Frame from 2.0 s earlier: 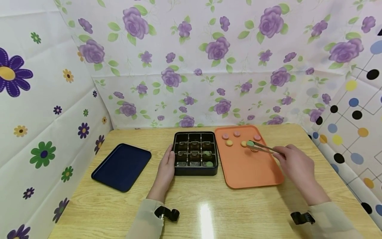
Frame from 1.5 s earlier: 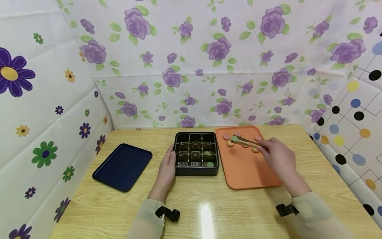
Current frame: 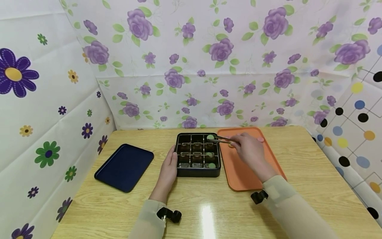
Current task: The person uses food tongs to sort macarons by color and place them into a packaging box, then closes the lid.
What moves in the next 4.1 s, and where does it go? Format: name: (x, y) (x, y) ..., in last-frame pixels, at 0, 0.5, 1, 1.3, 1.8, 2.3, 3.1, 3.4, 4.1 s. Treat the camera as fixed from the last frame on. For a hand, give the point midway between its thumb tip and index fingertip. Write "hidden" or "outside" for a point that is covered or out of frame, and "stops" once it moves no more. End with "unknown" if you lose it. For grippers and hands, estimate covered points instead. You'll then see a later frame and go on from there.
metal food tongs: (223, 139) (222, 140) (221, 140) (223, 140) (232, 140) (243, 142) (261, 146) (267, 149) (273, 154)
right hand: (227, 142) (225, 141) (225, 141) (227, 142) (236, 142) (248, 147) (266, 152) (270, 154) (275, 158)

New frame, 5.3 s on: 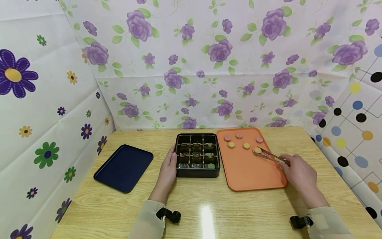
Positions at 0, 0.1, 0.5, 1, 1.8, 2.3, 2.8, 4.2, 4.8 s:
metal food tongs: (272, 156) (272, 156) (272, 156) (271, 155) (261, 149) (245, 147) (229, 149) (210, 160) (209, 159)
yellow macaron: (257, 150) (257, 150) (257, 150) (257, 149) (247, 144) (231, 143) (215, 145) (196, 158) (195, 165)
right hand: (274, 159) (274, 159) (274, 160) (274, 159) (265, 153) (249, 151) (234, 152) (216, 161) (216, 161)

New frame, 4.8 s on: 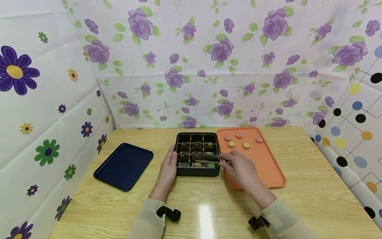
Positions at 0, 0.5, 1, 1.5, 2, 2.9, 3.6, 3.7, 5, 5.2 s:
metal food tongs: (209, 159) (217, 156) (234, 150) (248, 145) (256, 144) (259, 147) (260, 148) (260, 149) (257, 147) (254, 146)
right hand: (216, 160) (223, 158) (238, 153) (254, 150) (260, 149) (261, 150) (262, 152) (262, 152) (260, 150) (258, 149)

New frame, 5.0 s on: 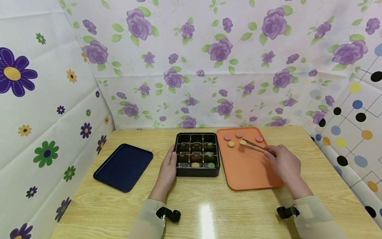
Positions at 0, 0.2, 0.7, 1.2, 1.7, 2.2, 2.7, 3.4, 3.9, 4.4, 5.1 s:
metal food tongs: (257, 147) (254, 146) (246, 144) (237, 146) (222, 149) (213, 150) (210, 149) (209, 148) (217, 145) (233, 141) (241, 143)
yellow macaron: (243, 142) (241, 141) (233, 140) (223, 142) (208, 145) (200, 147) (197, 147) (196, 153) stops
right hand: (260, 150) (258, 149) (252, 147) (241, 149) (227, 150) (218, 151) (215, 150) (215, 150) (223, 147) (238, 144) (245, 147)

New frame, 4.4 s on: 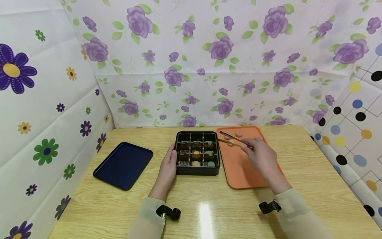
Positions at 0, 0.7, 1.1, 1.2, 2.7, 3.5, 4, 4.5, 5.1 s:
metal food tongs: (233, 140) (241, 142) (242, 143) (242, 143) (244, 146) (244, 146) (244, 143) (239, 139) (229, 139)
yellow macaron: (230, 143) (230, 143) (230, 143) (230, 143) (231, 142) (232, 142) (231, 139) (226, 135) (216, 135)
right hand: (238, 143) (245, 146) (246, 147) (246, 147) (246, 148) (246, 148) (246, 146) (242, 142) (233, 141)

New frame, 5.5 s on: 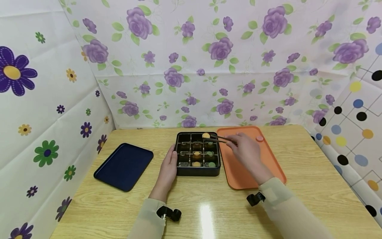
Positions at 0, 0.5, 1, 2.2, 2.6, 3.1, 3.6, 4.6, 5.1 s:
metal food tongs: (218, 139) (212, 139) (210, 138) (214, 139) (222, 138) (231, 135) (237, 135) (238, 137) (239, 138)
yellow macaron: (206, 135) (200, 136) (198, 137) (198, 142) stops
right hand: (223, 140) (217, 140) (214, 140) (218, 140) (225, 139) (234, 138) (240, 138) stops

